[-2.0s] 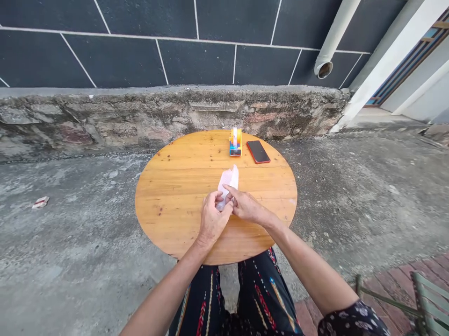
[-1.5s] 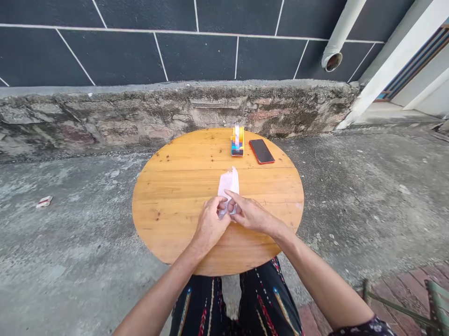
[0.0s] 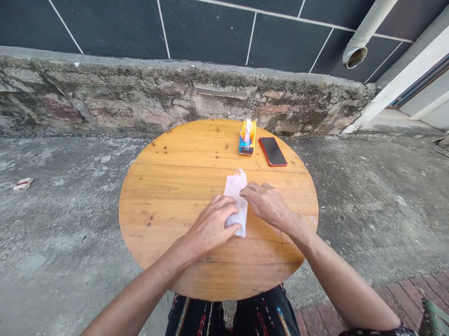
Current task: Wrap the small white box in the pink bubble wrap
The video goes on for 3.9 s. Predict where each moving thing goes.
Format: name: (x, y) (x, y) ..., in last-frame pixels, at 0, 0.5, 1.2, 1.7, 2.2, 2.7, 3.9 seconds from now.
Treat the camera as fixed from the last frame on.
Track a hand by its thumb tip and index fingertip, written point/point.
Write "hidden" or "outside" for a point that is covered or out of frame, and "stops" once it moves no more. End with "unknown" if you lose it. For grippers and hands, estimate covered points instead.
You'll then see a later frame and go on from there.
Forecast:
pale pink bubble wrap: (236, 201) (236, 202) (236, 202) (236, 202) (237, 205) (237, 212) (233, 208)
left hand: (235, 223)/(239, 219) (234, 223)/(239, 219) (237, 222)/(241, 218) (236, 222)/(241, 217) (236, 223)/(240, 222) (242, 229)/(242, 224) (232, 229)/(237, 210)
right hand: (251, 196)/(243, 199) (239, 197)/(234, 201) (243, 198)/(234, 193) (240, 242)/(241, 207) (240, 232)/(237, 211) (240, 238)/(237, 223) (240, 219)/(231, 212)

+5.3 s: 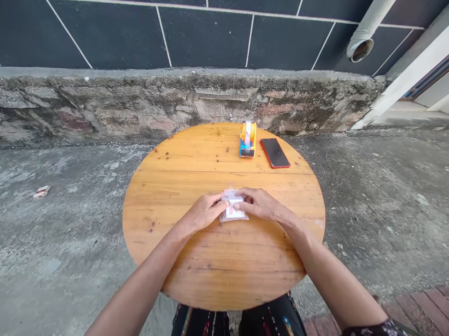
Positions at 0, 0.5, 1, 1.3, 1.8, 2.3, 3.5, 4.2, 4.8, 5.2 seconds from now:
pale pink bubble wrap: (234, 205) (234, 208) (235, 211) (235, 211) (238, 210) (238, 211) stops
left hand: (228, 201)/(230, 211) (228, 203)/(229, 206) (228, 210)/(230, 209) (227, 208)/(228, 200) (234, 213)/(238, 211) stops
right hand: (234, 206)/(233, 200) (235, 204)/(235, 209) (243, 198)/(240, 201) (237, 213)/(235, 209) (246, 190)/(244, 192) (236, 192)/(234, 189) (238, 197)/(235, 195) (235, 193)/(232, 185) (237, 193)/(232, 187) (236, 195)/(231, 191)

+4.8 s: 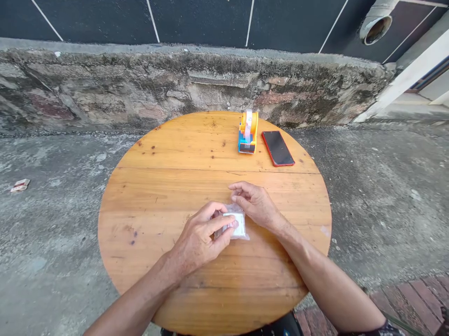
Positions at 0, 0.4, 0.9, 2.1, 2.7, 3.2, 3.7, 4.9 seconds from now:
pale pink bubble wrap: (236, 222) (237, 223) (237, 226) (235, 228) (235, 227) (236, 225) (234, 225) (235, 212)
small white box with red print: (235, 225) (236, 224) (236, 226) (234, 228) (234, 226) (235, 225) (234, 225) (235, 211)
left hand: (229, 225)/(237, 223) (229, 226)/(237, 223) (231, 226)/(236, 222) (233, 225)/(233, 219) (233, 226)/(236, 217) (232, 226)/(235, 217) (233, 226)/(234, 217) (228, 221)/(230, 194)
right hand: (235, 197)/(228, 189) (233, 201)/(227, 195) (236, 209)/(226, 207) (237, 225)/(228, 226) (247, 211)/(232, 212) (249, 207)/(236, 204) (240, 238)/(230, 199) (241, 221)/(231, 195)

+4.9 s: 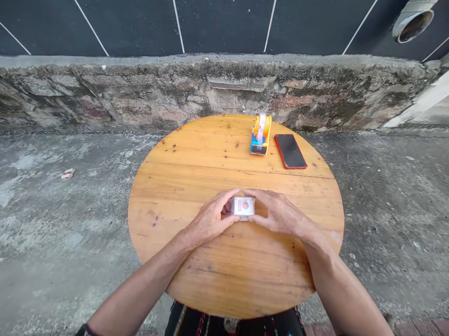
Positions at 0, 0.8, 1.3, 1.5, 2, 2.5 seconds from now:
left hand: (237, 215)/(240, 191) (239, 219)/(243, 192) (241, 218)/(245, 196) (240, 218)/(246, 198) (239, 220)/(239, 187) (237, 217)/(234, 183)
right hand: (248, 215)/(241, 191) (251, 218)/(246, 188) (250, 217)/(245, 199) (250, 217)/(245, 198) (250, 217)/(246, 197) (250, 213)/(244, 193)

